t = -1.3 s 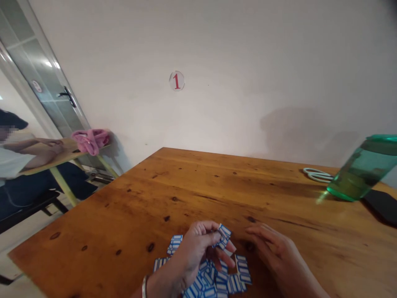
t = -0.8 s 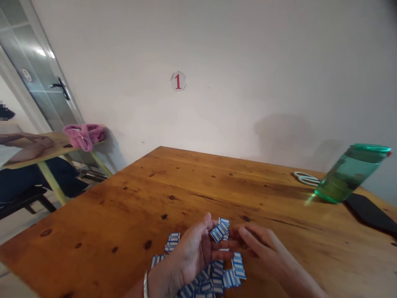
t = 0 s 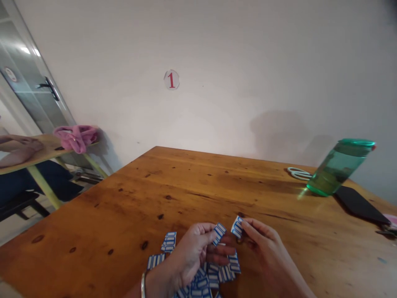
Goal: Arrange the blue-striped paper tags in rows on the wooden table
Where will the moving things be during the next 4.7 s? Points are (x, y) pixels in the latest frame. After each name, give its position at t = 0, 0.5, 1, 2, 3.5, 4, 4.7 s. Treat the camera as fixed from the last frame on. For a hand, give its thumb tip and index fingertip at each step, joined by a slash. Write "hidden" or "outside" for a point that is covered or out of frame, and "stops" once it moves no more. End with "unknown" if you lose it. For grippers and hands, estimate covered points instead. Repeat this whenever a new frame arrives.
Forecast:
blue-striped paper tag: (218, 234) (218, 232) (204, 227) (202, 234) (202, 234) hidden hidden
blue-striped paper tag: (238, 227) (233, 235) (236, 253) (235, 274) (228, 247) (233, 239) (236, 242)
blue-striped paper tag: (169, 240) (169, 240) (169, 240) (169, 240) (167, 246) (207, 227) (232, 226)
left hand: (222, 230)/(229, 235) (220, 227)/(225, 231) (204, 223)/(207, 227) (176, 196)/(180, 192) (166, 245)/(171, 242) (211, 224)/(205, 226) (235, 226)/(227, 233)
right hand: (240, 222)/(237, 229) (234, 228)/(233, 238) (234, 241)/(238, 252) (240, 276)/(229, 267) (232, 247)/(226, 239) (232, 232)/(228, 231) (229, 232)/(229, 239)

